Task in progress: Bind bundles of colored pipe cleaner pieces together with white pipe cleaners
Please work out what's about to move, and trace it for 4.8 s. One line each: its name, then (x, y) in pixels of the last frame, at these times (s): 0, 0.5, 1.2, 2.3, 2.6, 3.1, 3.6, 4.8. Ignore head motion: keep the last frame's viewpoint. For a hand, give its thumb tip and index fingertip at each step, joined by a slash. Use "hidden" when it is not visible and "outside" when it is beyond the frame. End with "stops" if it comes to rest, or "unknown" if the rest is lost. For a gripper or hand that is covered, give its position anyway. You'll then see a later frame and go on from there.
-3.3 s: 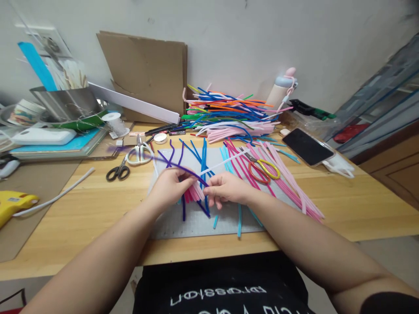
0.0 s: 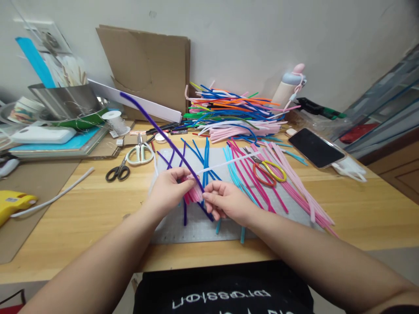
bundle of pink and blue pipe cleaner pieces on a white stem: (193, 193) (195, 195) (195, 186) (192, 186) (193, 189) (187, 191) (193, 209) (195, 195)
long purple pipe cleaner: (170, 142) (148, 205) (221, 234) (236, 220) (237, 221) (242, 215) (224, 191) (173, 152)
left hand: (196, 179)/(197, 182) (204, 182)/(198, 185) (195, 173)/(192, 175) (196, 171)/(190, 173) (197, 173)/(192, 176) (191, 174)/(188, 177) (203, 197)/(198, 197) (201, 182)/(198, 184)
right hand: (200, 194)/(206, 196) (202, 199)/(202, 197) (205, 189)/(205, 182) (207, 186)/(211, 187) (207, 191)/(211, 190) (211, 203)/(209, 196) (227, 184)/(212, 177) (202, 196)/(200, 196)

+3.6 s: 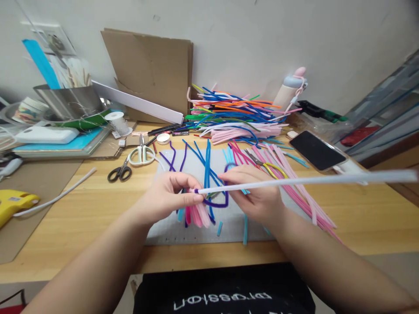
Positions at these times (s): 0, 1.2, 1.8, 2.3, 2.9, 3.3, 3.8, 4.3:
bundle of pink and blue pipe cleaner pieces on a white stem: (196, 210) (197, 196) (196, 195) (195, 195) (194, 194) (195, 196) (194, 197) (193, 198)
long purple pipe cleaner: (227, 193) (175, 154) (177, 159) (183, 159) (179, 155) (185, 150) (194, 154) (186, 153)
left hand: (206, 198)/(200, 198) (203, 184)/(200, 186) (204, 182)/(196, 184) (204, 181)/(196, 178) (204, 180)/(197, 182) (204, 181)/(199, 179) (204, 180)/(202, 177) (205, 183)/(199, 186)
right hand: (230, 185)/(215, 178) (204, 198)/(202, 197) (207, 195)/(209, 204) (205, 196)/(210, 209) (204, 192)/(209, 202) (203, 197)/(209, 210) (199, 201)/(207, 211) (201, 203)/(209, 213)

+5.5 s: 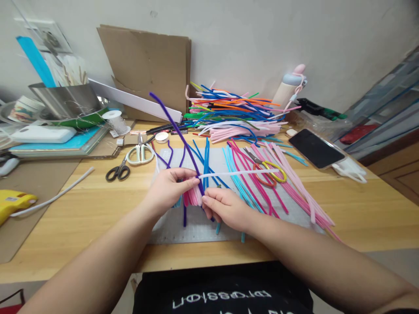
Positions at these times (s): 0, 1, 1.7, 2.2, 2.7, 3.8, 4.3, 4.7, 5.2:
bundle of pink and blue pipe cleaner pieces on a white stem: (192, 195) (196, 197) (193, 192) (192, 196) (196, 206) (197, 205) (198, 203) (196, 208) (197, 206)
long purple pipe cleaner: (183, 141) (188, 154) (177, 146) (181, 144) (197, 150) (200, 241) (202, 243) (202, 235) (214, 231)
left hand: (201, 180)/(198, 177) (204, 184)/(201, 184) (199, 176)/(196, 176) (202, 180)/(197, 182) (206, 191)/(206, 195) (203, 193)/(205, 198) (204, 192)/(205, 195) stops
right hand: (202, 198)/(207, 210) (203, 191)/(206, 198) (203, 192)/(209, 199) (209, 198)/(225, 214) (207, 191)/(209, 188) (203, 194)/(211, 200) (204, 198)/(212, 198) (205, 199)/(212, 196) (206, 194)/(212, 197)

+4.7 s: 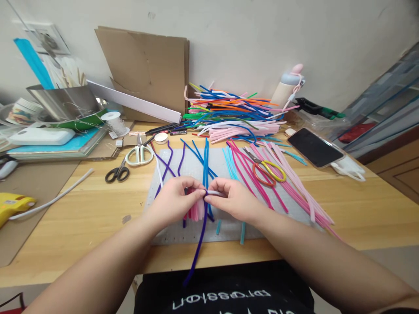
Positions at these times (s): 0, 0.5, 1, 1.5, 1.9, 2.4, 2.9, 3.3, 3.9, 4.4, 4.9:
bundle of pink and blue pipe cleaner pieces on a white stem: (196, 208) (197, 207) (196, 202) (200, 202) (198, 206) (199, 204) (196, 201) (191, 195) stops
long purple pipe cleaner: (202, 235) (214, 231) (215, 228) (224, 224) (229, 217) (227, 218) (224, 220) (217, 214) (215, 215) (217, 213) (216, 210)
left hand: (205, 191)/(205, 196) (207, 192)/(208, 196) (201, 187)/(201, 192) (202, 188)/(204, 192) (205, 187)/(204, 191) (207, 188)/(204, 189) (202, 182)/(201, 187) (195, 176)/(194, 181) (198, 176)/(193, 176) (201, 177)/(199, 179) (200, 178)/(195, 182)
right hand: (205, 199)/(211, 197) (206, 195)/(212, 197) (212, 192)/(214, 201) (205, 190)/(204, 193) (204, 190)/(205, 193) (203, 191)/(203, 197) (204, 192)/(207, 200) (202, 200)/(208, 212) (200, 200)/(204, 211) (199, 198)/(205, 209) (202, 196)/(207, 200)

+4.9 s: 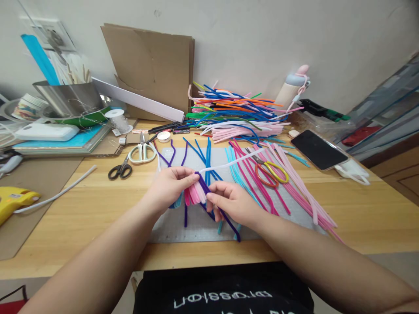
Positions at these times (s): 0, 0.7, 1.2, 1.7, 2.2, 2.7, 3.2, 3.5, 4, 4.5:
long purple pipe cleaner: (219, 209) (218, 213) (220, 219) (223, 215) (223, 216) (217, 201) (216, 199) (218, 199) (216, 200) (216, 205)
left hand: (203, 176)/(198, 181) (203, 177)/(200, 179) (207, 182)/(204, 184) (200, 184)/(200, 183) (202, 185)/(201, 183) (198, 173)/(195, 178) (200, 172)/(196, 177) (205, 185)/(202, 182) (203, 182)/(198, 184) (205, 178)/(200, 182)
right hand: (205, 195)/(210, 199) (203, 200)/(210, 209) (200, 201)/(207, 212) (203, 198)/(209, 210) (203, 199)/(209, 212) (206, 188)/(208, 200) (206, 191)/(211, 194) (207, 190)/(211, 193) (207, 191)/(212, 200) (208, 191)/(209, 206)

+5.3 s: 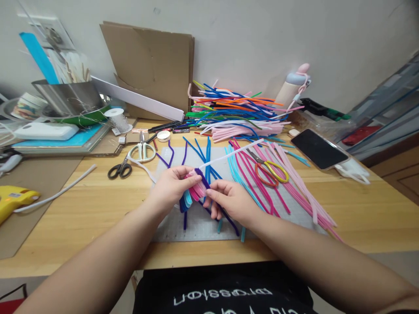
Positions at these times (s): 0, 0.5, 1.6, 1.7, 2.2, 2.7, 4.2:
long purple pipe cleaner: (217, 205) (218, 206) (209, 191) (208, 191) (207, 190) (208, 192) (207, 173)
left hand: (205, 178)/(200, 179) (204, 177)/(201, 180) (204, 176)/(200, 180) (205, 178)/(202, 182) (204, 176)/(200, 179) (203, 175)/(199, 177) (205, 185)/(203, 188)
right hand: (204, 190)/(207, 196) (203, 193)/(207, 205) (204, 196)/(208, 204) (204, 196)/(207, 203) (207, 191)/(207, 205) (206, 193)/(210, 191) (206, 194)/(203, 187)

